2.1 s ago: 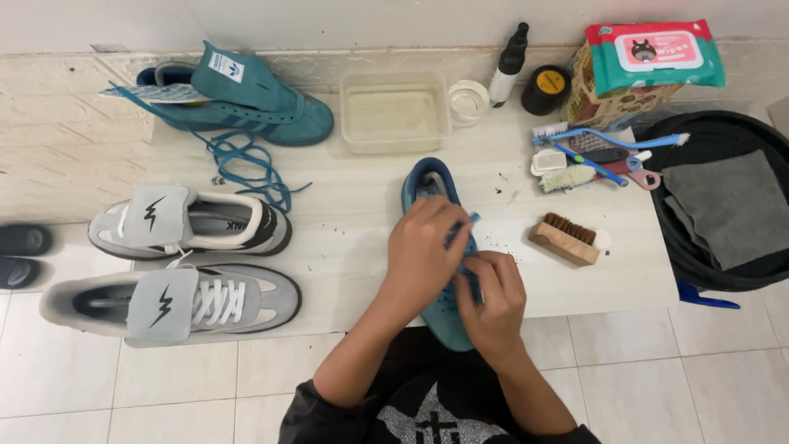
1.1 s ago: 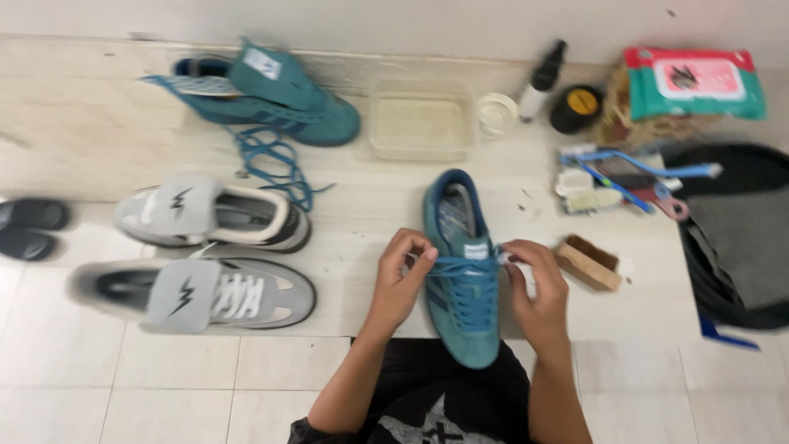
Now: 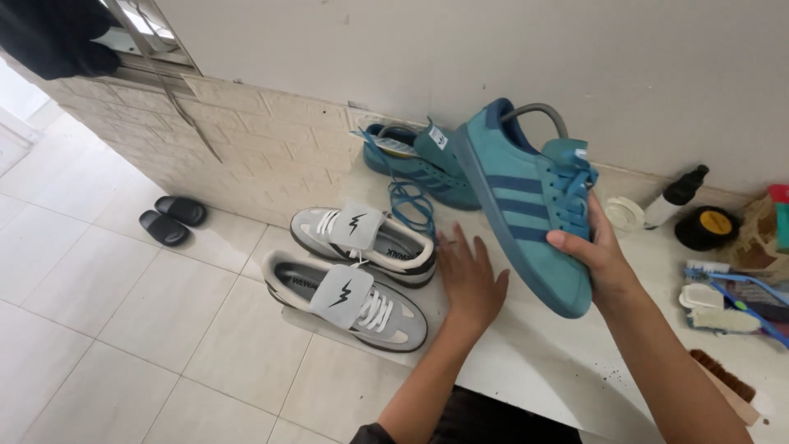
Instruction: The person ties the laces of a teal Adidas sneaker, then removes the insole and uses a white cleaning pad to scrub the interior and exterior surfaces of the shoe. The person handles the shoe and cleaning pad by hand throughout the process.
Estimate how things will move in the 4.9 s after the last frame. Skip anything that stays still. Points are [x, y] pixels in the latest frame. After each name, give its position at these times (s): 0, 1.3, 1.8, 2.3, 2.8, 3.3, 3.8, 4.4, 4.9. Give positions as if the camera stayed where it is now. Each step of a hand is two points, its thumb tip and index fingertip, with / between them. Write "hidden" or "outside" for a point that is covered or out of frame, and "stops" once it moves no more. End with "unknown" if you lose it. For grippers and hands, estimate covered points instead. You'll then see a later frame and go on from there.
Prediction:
teal sneaker with laces: [528, 203] [407, 203] stops
teal sneaker without laces: [422, 166] [422, 166] [424, 157] [424, 157] [437, 141] [613, 234] [591, 330] [609, 359] [603, 375]
loose teal shoelace: [413, 207] hidden hidden [512, 359] [368, 84] [427, 238] [445, 270] stops
white insole with blue Adidas logos: [390, 144] [390, 144] [386, 141] [378, 142] [456, 164] [574, 197] [542, 291] [556, 283] [545, 337]
right hand: [542, 235]/[563, 169] [419, 238]/[408, 171] [437, 175]/[457, 143] [436, 200]/[456, 155] [449, 184]/[476, 133] [632, 303]/[672, 242] [597, 389]/[650, 343] [599, 298]/[594, 272] [544, 315]/[549, 319]

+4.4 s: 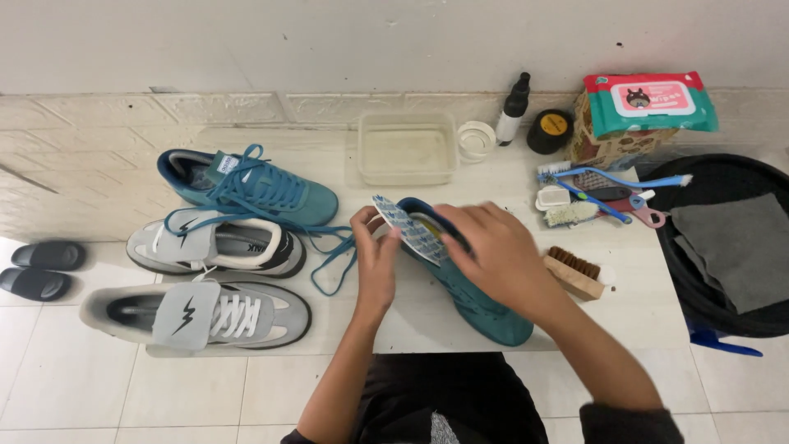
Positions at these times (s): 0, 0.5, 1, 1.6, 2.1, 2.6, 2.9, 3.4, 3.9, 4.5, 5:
teal sneaker without laces: [472, 286] [474, 300] [435, 257] [407, 247] [431, 243] [434, 241] [435, 245] [445, 252] [445, 252] [445, 252] [426, 265]
white insole with blue Adidas logos: [409, 231] [416, 284] [421, 344] [447, 313] [381, 328] [409, 271] [394, 334] [365, 313] [341, 262] [388, 259] [521, 264]
black shoe tree with metal spring: hidden hidden hidden [411, 305] [358, 350] [387, 318] [662, 182] [662, 194] [596, 246] [589, 257] [589, 257]
left hand: [398, 222]/[380, 206] [419, 306]/[413, 219] [392, 306]/[376, 288] [400, 318]/[371, 289] [410, 314]/[385, 300] [389, 303]/[387, 304] [400, 315]/[402, 312] [396, 301]/[391, 299] [364, 277]/[370, 248] [393, 270]/[429, 250] [392, 277]/[388, 250]
right hand: [440, 236]/[433, 211] [410, 264]/[418, 266] [396, 313]/[401, 312] [386, 320]/[422, 306] [341, 350]/[368, 336] [400, 298]/[380, 316] [655, 184]/[626, 181] [642, 161]/[627, 152] [541, 209]/[540, 184] [419, 344]/[430, 274] [550, 351]/[573, 304]

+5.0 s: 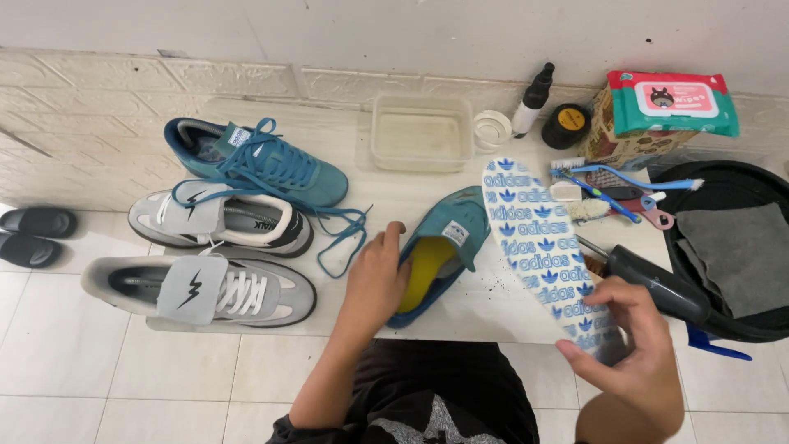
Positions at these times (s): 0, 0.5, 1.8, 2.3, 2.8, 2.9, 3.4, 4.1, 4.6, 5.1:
teal sneaker without laces: [439, 253] [463, 275] [461, 250] [460, 253] [459, 267] [458, 269] [454, 266] [458, 269] [460, 266] [464, 271]
white insole with blue Adidas logos: [545, 257] [560, 260] [463, 325] [469, 329] [506, 335] [498, 323] [462, 289] [465, 294] [463, 284] [464, 291]
left hand: [404, 263]/[402, 236] [453, 280]/[428, 235] [449, 223]/[453, 216] [453, 227]/[453, 215] [451, 228]/[457, 219] [450, 227]/[456, 218] [452, 228]/[453, 217] [454, 230]/[454, 216] [456, 230]/[456, 217] [457, 256]/[466, 228]
right hand: [564, 345]/[591, 300] [559, 337]/[591, 309] [470, 385]/[499, 401] [477, 389]/[504, 400] [500, 355]/[532, 373] [488, 328]/[525, 350] [450, 298]/[458, 302] [480, 339]/[465, 308] [468, 319]/[468, 317] [459, 331]/[459, 317]

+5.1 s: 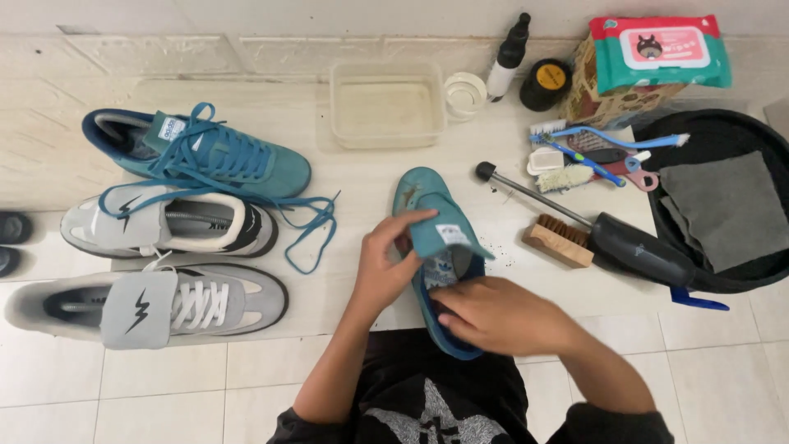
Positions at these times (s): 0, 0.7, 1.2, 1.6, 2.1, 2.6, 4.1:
teal sneaker without laces: [440, 257] [413, 265] [383, 257] [421, 260] [420, 261] [421, 257] [440, 252]
white insole with blue Adidas logos: [441, 277] [447, 236] [449, 215] [451, 207] [455, 194] [457, 193] [451, 207]
black shoe tree with metal spring: [584, 224] [584, 224] [584, 224] [584, 224] [584, 224] [588, 214] [589, 173]
left hand: [430, 245]/[438, 213] [371, 288]/[376, 239] [359, 288]/[395, 273] [450, 308]/[372, 267] [443, 306]/[350, 285] [439, 319]/[365, 283] [440, 335]/[397, 291]
right hand: [438, 322]/[438, 305] [496, 312]/[486, 297] [565, 225]/[561, 219] [539, 386]/[498, 384] outside [629, 259]/[640, 214] [609, 249]/[592, 224]

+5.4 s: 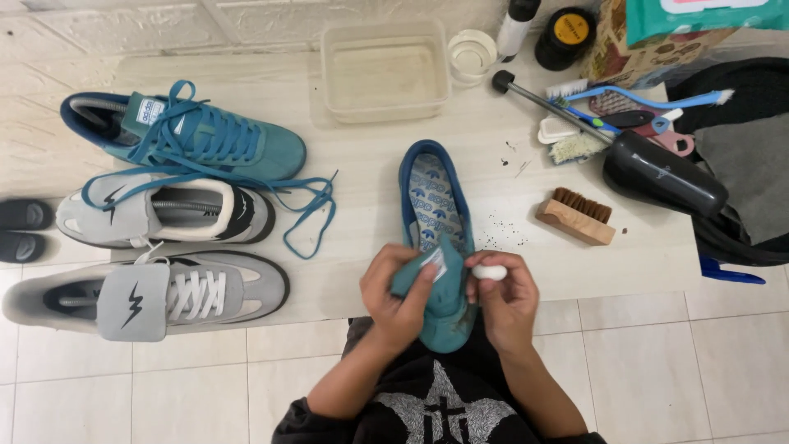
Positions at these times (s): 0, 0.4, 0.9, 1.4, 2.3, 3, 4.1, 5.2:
teal sneaker without laces: [438, 247] [437, 246] [442, 245] [441, 248] [442, 246] [439, 241] [443, 219] [442, 223]
white insole with blue Adidas logos: [433, 203] [419, 202] [433, 219] [432, 228] [431, 229] [422, 214] [428, 198] [429, 205]
round white cleaning pad: [489, 271] [508, 252] [504, 292] [479, 312] [454, 332] [518, 283] [498, 242] [486, 268]
left hand: [436, 260]/[421, 281] [464, 258]/[437, 281] [473, 294]/[487, 255] [468, 316]/[476, 276] [458, 327]/[476, 276] [461, 261]/[467, 238] [476, 250]/[494, 214] [474, 271]/[480, 233]
right hand: [482, 276]/[483, 264] [497, 260]/[497, 243] [489, 298]/[514, 282] [463, 321]/[488, 310] [450, 342]/[462, 334] [505, 294]/[524, 274] [466, 263]/[496, 249] [477, 274]/[503, 263]

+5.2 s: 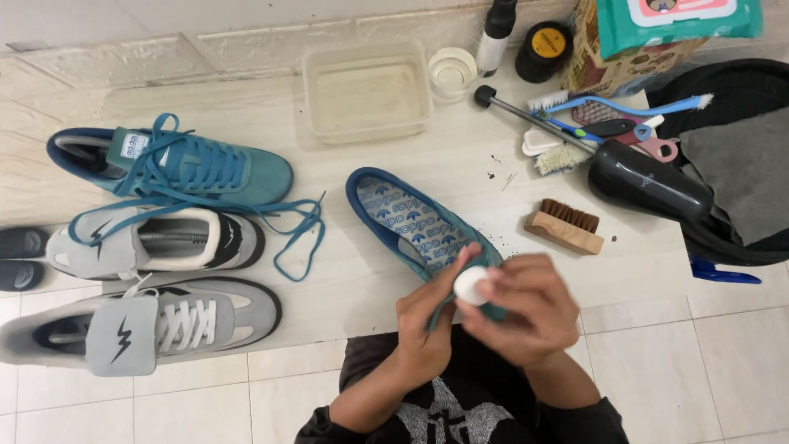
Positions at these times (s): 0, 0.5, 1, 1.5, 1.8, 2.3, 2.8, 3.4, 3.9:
round white cleaning pad: [472, 285] [447, 310] [436, 317] [471, 284] [465, 293] [510, 269] [490, 270] [484, 283] [488, 290]
left hand: [461, 289]/[465, 250] [453, 303]/[463, 254] [451, 323]/[457, 255] [455, 302]/[461, 257] [453, 300]/[461, 258] [460, 292]/[464, 252] [460, 286]/[467, 253] [455, 293]/[465, 264] [473, 300]/[477, 278]
right hand: [465, 292]/[489, 279] [443, 317]/[460, 301] [436, 330]/[455, 309] [453, 307]/[474, 289] [453, 309]/[472, 292] [501, 286]/[517, 253] [470, 288]/[497, 268] [469, 291]/[497, 276] [475, 305]/[503, 278]

